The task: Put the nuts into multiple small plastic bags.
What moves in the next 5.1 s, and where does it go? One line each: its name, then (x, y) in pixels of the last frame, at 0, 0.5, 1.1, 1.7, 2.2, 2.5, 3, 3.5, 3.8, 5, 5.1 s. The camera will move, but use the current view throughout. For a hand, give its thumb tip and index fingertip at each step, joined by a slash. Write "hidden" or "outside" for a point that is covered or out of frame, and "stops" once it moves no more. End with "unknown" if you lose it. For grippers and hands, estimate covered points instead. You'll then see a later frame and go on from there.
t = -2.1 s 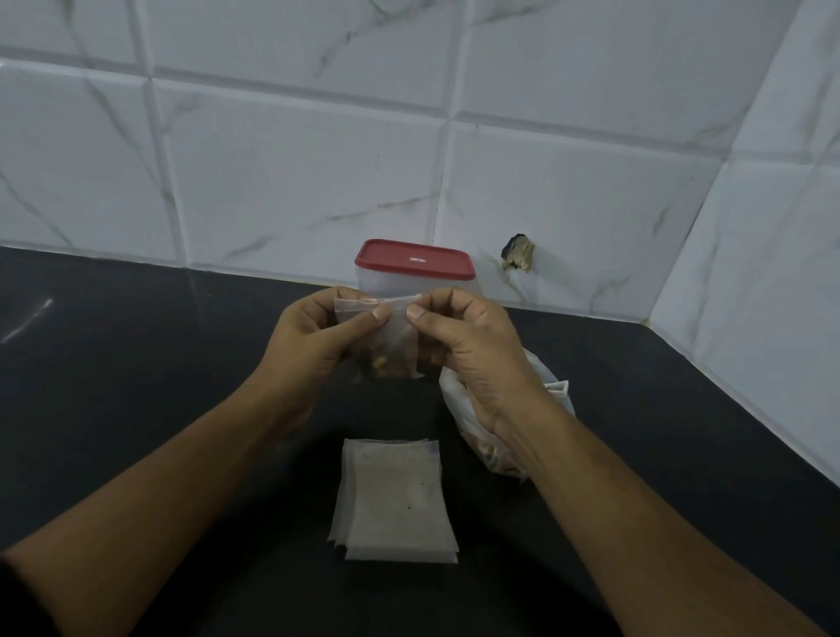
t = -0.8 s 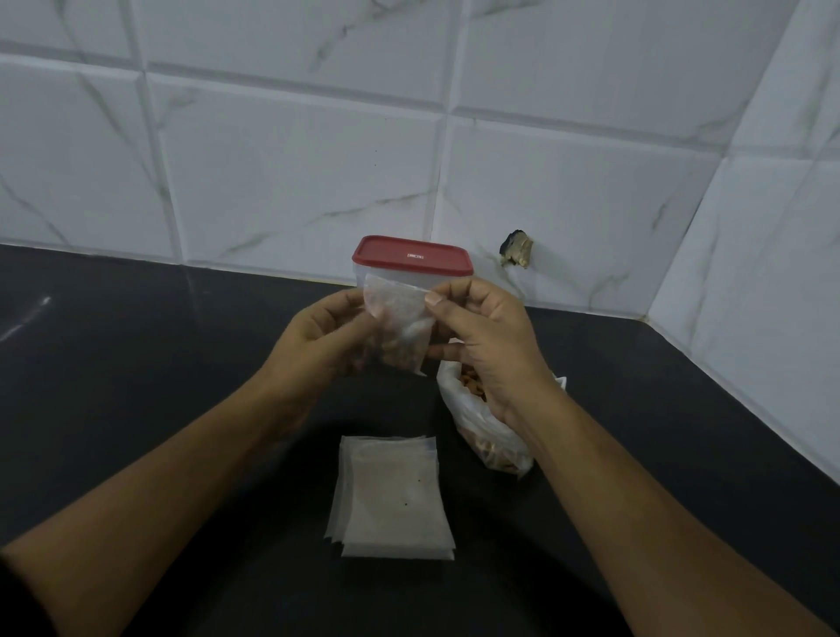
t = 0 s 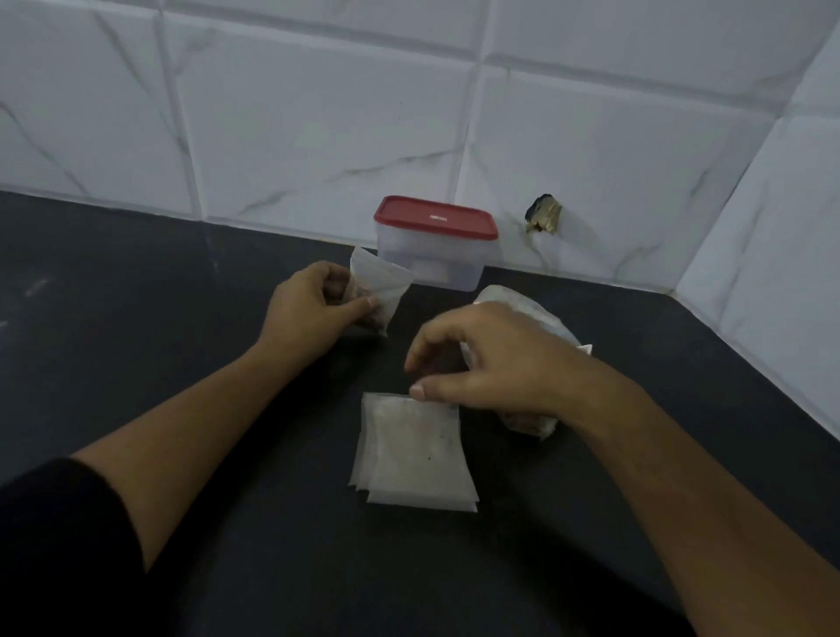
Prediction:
small clear zip bag: (419, 452) (421, 448) (417, 368) (448, 305) (444, 297) (446, 306) (442, 301) (434, 302) (428, 307) (434, 313) (439, 307)
white plastic measuring spoon: (584, 349) (584, 349) hidden hidden hidden hidden hidden hidden hidden (548, 346) (553, 347)
left hand: (372, 298)/(352, 276) (376, 310)/(353, 285) (365, 307)/(362, 292) (432, 282)/(432, 280) (436, 290)/(439, 309) (428, 297)/(430, 318) (459, 331)/(443, 258) (467, 345)/(443, 264) (463, 338)/(444, 286) (476, 331)/(445, 292) (480, 323)/(448, 285)
right hand: (412, 389)/(405, 368) (411, 411)/(408, 395) (430, 337)/(438, 330) (480, 274)/(475, 280) (450, 299)/(464, 280) (476, 289)/(478, 282) (468, 288)/(453, 285) (451, 302)/(430, 280) (439, 315)/(436, 316) (572, 362)/(559, 346) (575, 353)/(563, 345)

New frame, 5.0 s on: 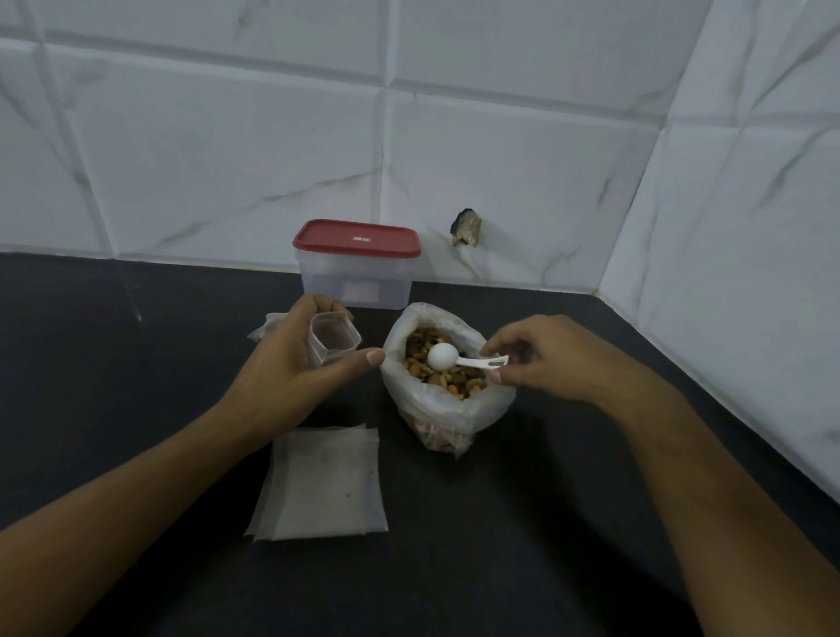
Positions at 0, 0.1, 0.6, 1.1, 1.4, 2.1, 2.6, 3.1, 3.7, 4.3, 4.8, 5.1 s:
small clear zip bag: (332, 340) (336, 334) (372, 307) (375, 303) (369, 305) (366, 303) (365, 304) (365, 306) (365, 307) (361, 315) (360, 332) (357, 328)
white plastic measuring spoon: (461, 360) (464, 360) (453, 332) (429, 339) (452, 342) (420, 338) (422, 337) (425, 335) (429, 341) (436, 344) (443, 351) (442, 347)
left hand: (380, 353)/(353, 316) (381, 345)/(355, 309) (411, 322)/(386, 296) (396, 327)/(387, 290) (394, 326)/(385, 294) (393, 323)/(382, 292) (396, 323)/(383, 294) (393, 324)/(382, 296) (395, 324)/(382, 298) (403, 337)/(381, 305) (390, 353)/(378, 320) (391, 343)/(379, 316)
right hand: (490, 372)/(478, 357) (492, 364)/(481, 357) (460, 327)/(458, 331) (445, 348)/(434, 344) (469, 319)/(458, 331) (445, 339)/(432, 340) (444, 339)/(434, 342) (450, 332)/(440, 338) (450, 341)/(446, 349) (453, 339)/(451, 361) (465, 320)/(459, 352) (474, 317)/(456, 338)

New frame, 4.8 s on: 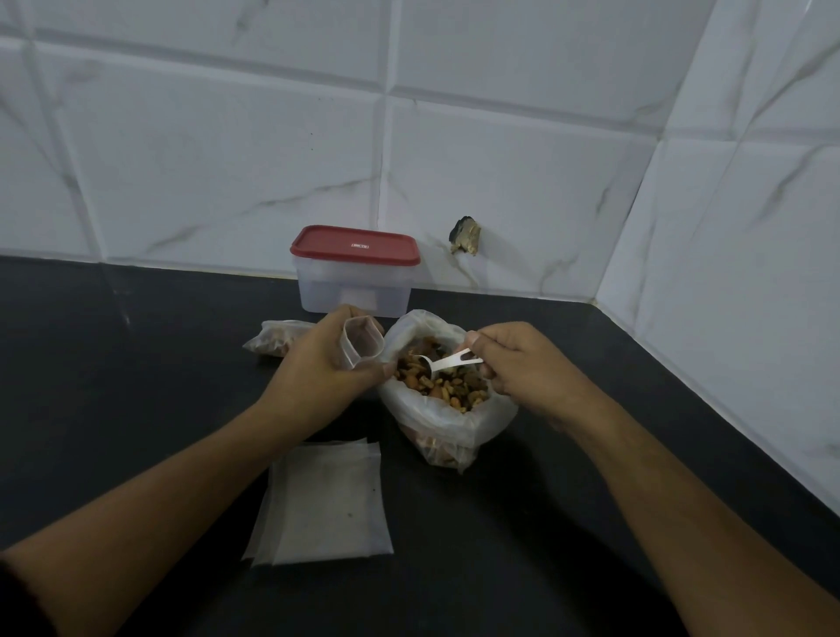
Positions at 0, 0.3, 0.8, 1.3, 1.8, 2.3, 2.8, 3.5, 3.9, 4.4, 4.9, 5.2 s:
white plastic measuring spoon: (445, 363) (444, 359) (449, 355) (452, 334) (394, 351) (381, 349) (399, 325) (449, 345) (445, 350) (451, 341) (444, 349) (428, 349)
left hand: (392, 365)/(379, 330) (393, 354)/(380, 327) (401, 350)/(382, 322) (403, 359)/(383, 328) (413, 363)/(391, 336) (413, 359)/(391, 333) (408, 353)/(387, 314) (395, 353)/(381, 319) stops
right hand: (468, 331)/(461, 363) (476, 328)/(458, 349) (492, 351)/(472, 352) (496, 336)/(476, 333) (431, 339)/(412, 337) (426, 350)/(405, 342) (447, 321)/(434, 315) (471, 340)/(456, 332) (468, 338)/(453, 335) (478, 340)/(461, 335) (460, 341)/(446, 337) (462, 342)/(441, 336)

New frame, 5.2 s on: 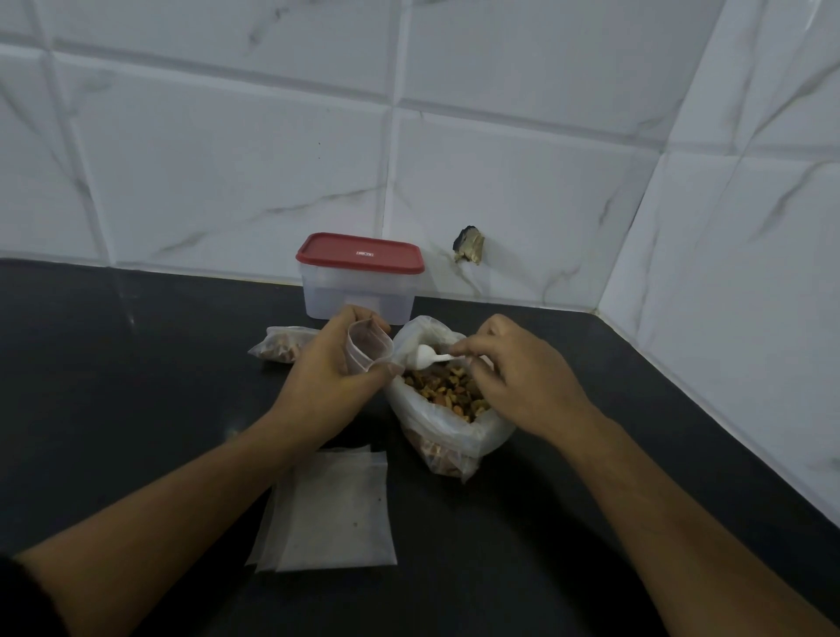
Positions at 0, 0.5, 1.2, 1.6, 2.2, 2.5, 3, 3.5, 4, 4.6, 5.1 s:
white plastic measuring spoon: (432, 357) (449, 356) (430, 362) (459, 360) (468, 357) (469, 357) (464, 366) (463, 356) (456, 364) (450, 371) (454, 372)
right hand: (466, 351)/(445, 344) (471, 348)/(459, 344) (453, 359)/(435, 348) (472, 344)/(466, 344) (481, 343)/(472, 353) (485, 348)/(474, 354) (484, 350)/(473, 359) (481, 351)/(468, 351) (470, 358)/(458, 361) (471, 354)/(456, 366) (487, 361)/(474, 372)

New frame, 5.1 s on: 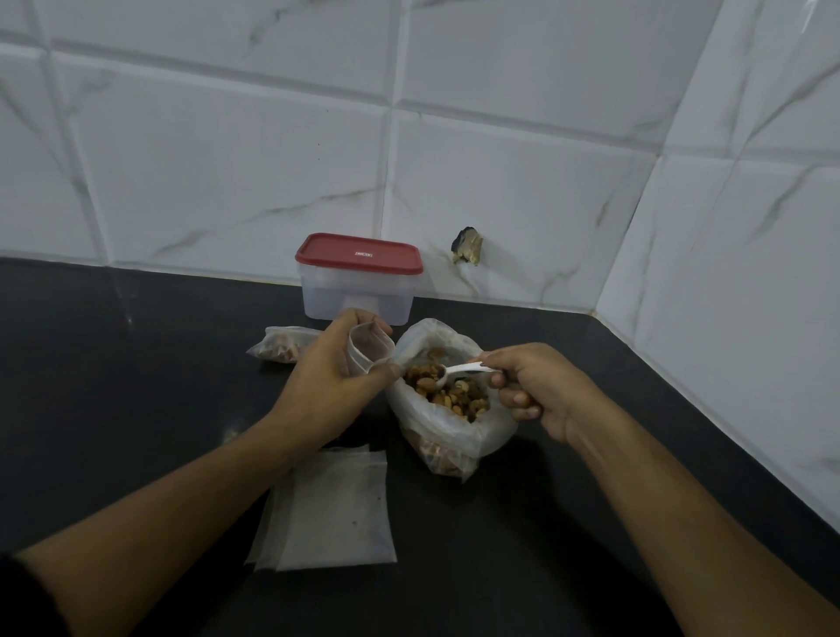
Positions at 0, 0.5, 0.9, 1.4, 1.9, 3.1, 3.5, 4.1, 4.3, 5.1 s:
white plastic measuring spoon: (453, 372) (458, 362) (461, 338) (403, 348) (388, 353) (468, 365) (470, 369) (442, 368) (435, 370) (447, 373)
left hand: (399, 363)/(389, 330) (406, 362)/(391, 331) (408, 366)/(395, 334) (412, 370)/(400, 340) (417, 366)/(397, 343) (405, 366)/(390, 333) stops
right hand: (486, 361)/(473, 372) (499, 353)/(482, 356) (503, 336)/(486, 339) (448, 338)/(428, 344) (425, 357)/(408, 348) (483, 345)/(473, 351) (483, 345)/(471, 353) (461, 359)/(450, 361) (462, 364)/(447, 365) (472, 361)/(454, 366)

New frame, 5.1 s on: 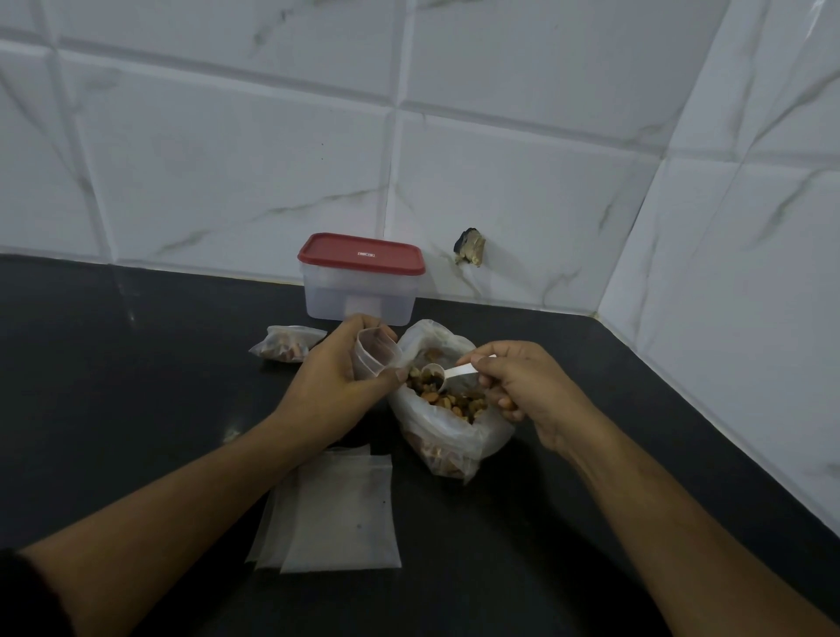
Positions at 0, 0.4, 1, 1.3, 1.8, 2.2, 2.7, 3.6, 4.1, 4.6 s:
white plastic measuring spoon: (449, 374) (432, 373) (435, 372) (431, 375) (437, 378) (456, 364) (455, 341) (389, 364) (421, 333) (453, 361)
right hand: (474, 362)/(456, 367) (457, 372)/(441, 370) (464, 366)/(446, 367) (459, 367)/(442, 370) (465, 368)/(446, 370) (491, 361)/(469, 364) (493, 344)/(471, 341) (425, 361)/(407, 351) (458, 339)/(443, 331) (478, 363)/(463, 360)

